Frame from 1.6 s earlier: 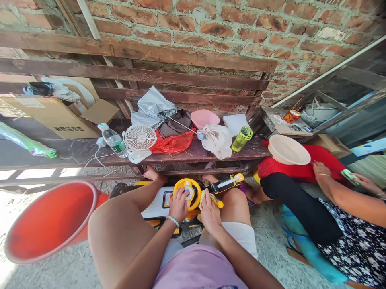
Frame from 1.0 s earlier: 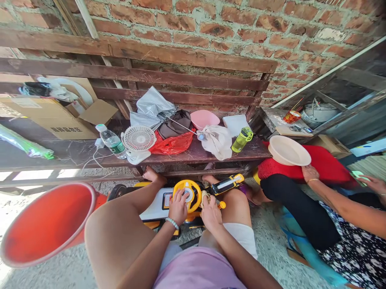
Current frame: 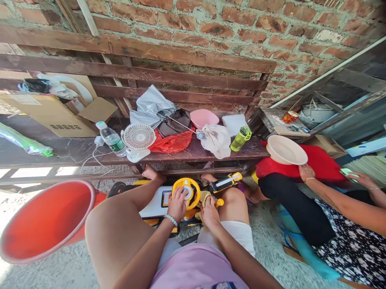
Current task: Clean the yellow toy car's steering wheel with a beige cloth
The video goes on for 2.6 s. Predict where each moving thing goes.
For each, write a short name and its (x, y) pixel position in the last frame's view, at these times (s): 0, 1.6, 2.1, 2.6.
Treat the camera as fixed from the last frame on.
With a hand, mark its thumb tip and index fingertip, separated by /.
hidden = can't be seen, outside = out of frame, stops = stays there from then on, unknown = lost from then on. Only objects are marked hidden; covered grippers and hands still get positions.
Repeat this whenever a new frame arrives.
beige cloth: (204, 199) hidden (195, 223) (193, 225)

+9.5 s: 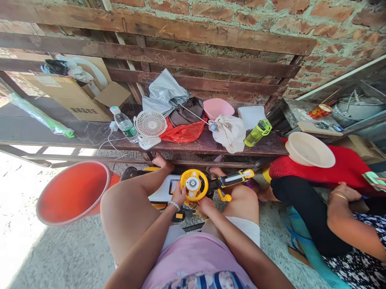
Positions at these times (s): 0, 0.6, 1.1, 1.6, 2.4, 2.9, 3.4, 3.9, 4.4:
beige cloth: (200, 212) (208, 201) (214, 204) (206, 208) (178, 182) (200, 187) (191, 207) (189, 187) (207, 183)
left hand: (186, 185)/(184, 185) (186, 184)/(184, 184) (185, 186)/(184, 183) (186, 186)/(184, 185) (188, 181)/(186, 180) (188, 183)/(186, 187) (188, 183)/(185, 190) (175, 180)/(181, 183) (185, 183)/(184, 186)
right hand: (198, 205)/(195, 196) (209, 195)/(212, 182) (202, 197)/(202, 191) (211, 198)/(208, 196) (177, 186)/(178, 184) (192, 170)/(195, 170) (194, 210)/(188, 200) (185, 189)/(184, 185) (208, 191)/(206, 184)

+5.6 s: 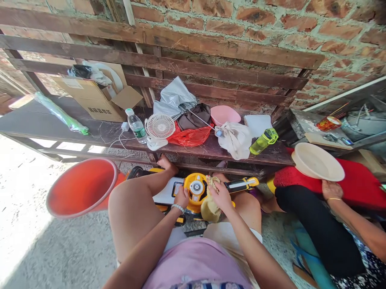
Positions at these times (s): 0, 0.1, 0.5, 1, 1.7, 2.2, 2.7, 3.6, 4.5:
beige cloth: (210, 204) (211, 182) (187, 176) (208, 184) (203, 204) (198, 211) (198, 209) (207, 200) hidden
right hand: (210, 187)/(209, 184) (209, 173)/(208, 168) (182, 181)/(184, 180) (196, 173)/(199, 177) (213, 190)/(205, 193) (198, 199)/(190, 204) (202, 199)/(199, 199) (207, 192)/(207, 188) unknown

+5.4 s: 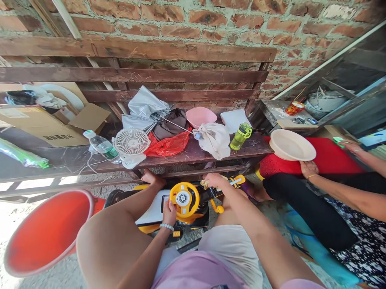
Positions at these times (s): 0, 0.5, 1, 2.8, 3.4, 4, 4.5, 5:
beige cloth: (205, 184) (224, 178) (201, 186) hidden (224, 190) (217, 188) (206, 186) (211, 186)
left hand: (173, 197)/(173, 205) (172, 197)/(173, 206) (173, 197)/(173, 206) (184, 212)/(184, 197) (185, 213)/(185, 197) (183, 215)/(185, 198) (184, 219)/(186, 198) (186, 220)/(180, 198)
right hand: (210, 187)/(207, 186) (223, 182)/(223, 177) (201, 184)/(202, 180) unknown

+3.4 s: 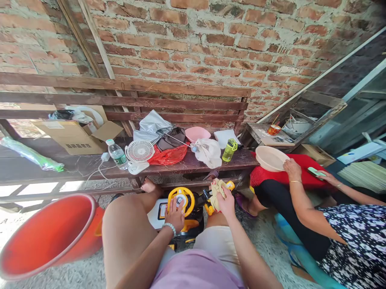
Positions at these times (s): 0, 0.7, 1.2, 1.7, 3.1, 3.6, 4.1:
beige cloth: (217, 193) (211, 193) (201, 190) (206, 191) (178, 204) (183, 221) (179, 185)
left hand: (182, 215)/(182, 201) (180, 217)/(182, 202) (180, 221)/(183, 202) (183, 222)/(178, 202) (168, 206)/(174, 208) (169, 203)/(175, 205) (178, 204)/(178, 204)
right hand: (219, 191)/(219, 185) (213, 193)/(209, 188) (204, 196)/(201, 188) (206, 190)/(206, 185) (181, 210)/(178, 203) (190, 230)/(180, 225) (183, 189)/(177, 186)

